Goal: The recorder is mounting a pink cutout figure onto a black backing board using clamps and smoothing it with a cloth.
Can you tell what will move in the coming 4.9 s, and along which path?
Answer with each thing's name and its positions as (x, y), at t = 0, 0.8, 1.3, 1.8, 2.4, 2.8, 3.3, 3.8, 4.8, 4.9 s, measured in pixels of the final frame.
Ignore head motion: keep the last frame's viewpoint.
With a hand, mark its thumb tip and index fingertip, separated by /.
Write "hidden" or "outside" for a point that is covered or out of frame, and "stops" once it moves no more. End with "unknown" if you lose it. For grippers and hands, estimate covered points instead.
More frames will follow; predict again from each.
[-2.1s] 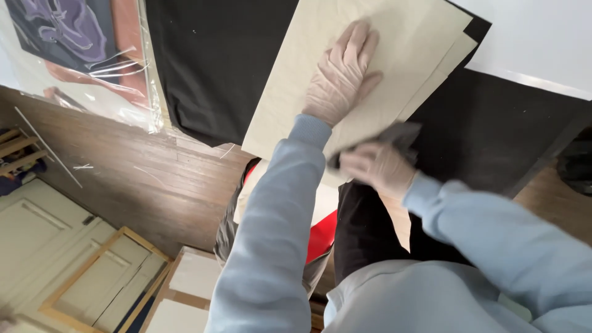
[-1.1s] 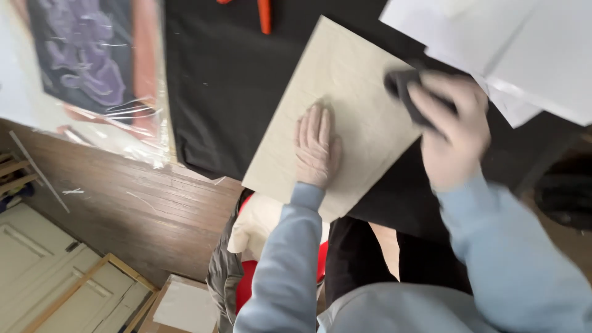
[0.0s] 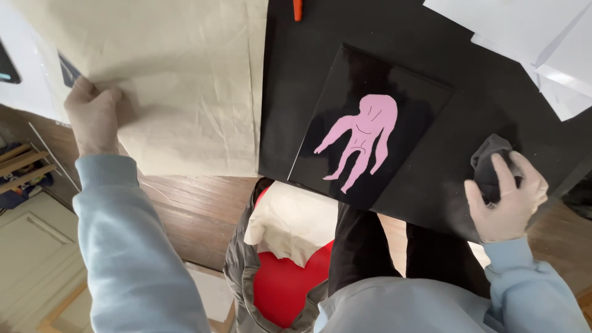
cream paper sheet: (171, 79) (205, 87) stops
gray cloth: (493, 165) outside stops
black board with pink figure: (368, 131) (391, 137) (379, 160) (340, 162) (326, 198) (293, 274) (294, 294) (298, 242) (246, 253) (249, 241)
left hand: (117, 93)/(115, 76) (321, 163)/(317, 141) (313, 185)/(314, 168) (272, 235)/(259, 205) (253, 325)/(247, 293) outside outside outside/(229, 308) outside outside/(171, 327)
right hand: (466, 183)/(490, 159) (424, 193)/(428, 169) (427, 204)/(429, 184) (429, 198)/(422, 163) (434, 253)/(430, 231) outside (475, 329)/outside outside (533, 303)/outside outside

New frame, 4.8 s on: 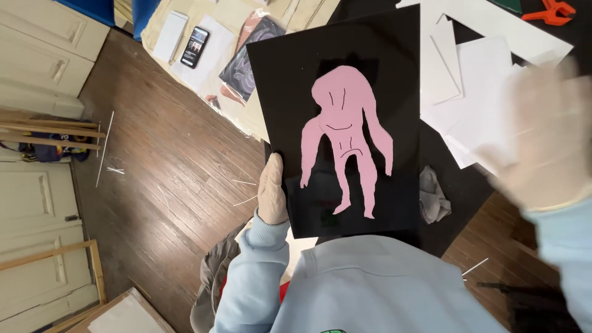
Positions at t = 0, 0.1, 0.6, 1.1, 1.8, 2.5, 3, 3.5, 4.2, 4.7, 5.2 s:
black board with pink figure: (344, 131) (347, 129) (351, 133) (351, 134) (389, 172) (393, 109) (375, 76) (353, 58) (339, 100) (360, 129) outside
left hand: (272, 162)/(292, 138) (273, 161)/(293, 139) (275, 162)/(291, 141) (275, 158)/(296, 137) (309, 181)/(327, 158) (320, 125)/(330, 112) (306, 90)/(320, 75) (289, 84)/(305, 65) (276, 126)/(288, 113) (312, 132)/(321, 124) (257, 64)/(269, 61)
right hand: (482, 154)/(523, 97) (475, 163)/(521, 106) (443, 196)/(449, 135) (421, 215)/(413, 158) (384, 168)/(367, 96) (393, 283)/(370, 277) (424, 267)/(391, 247) (407, 239)/(383, 227) (444, 181)/(441, 181) (401, 168)/(401, 147) outside

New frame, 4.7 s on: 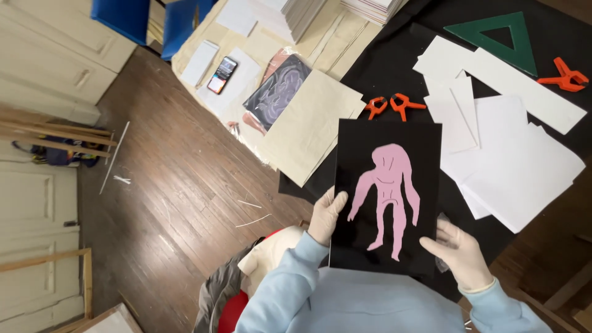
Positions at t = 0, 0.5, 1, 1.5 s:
black board with pink figure: (387, 196) (391, 17) outside (363, 15)
left hand: (344, 195)/(351, 186) (290, 114)/(300, 111) (265, 174)/(268, 180) (268, 166)/(270, 170)
right hand: (426, 243)/(425, 220) (408, 61)/(423, 43) outside (384, 13)/(394, 3)

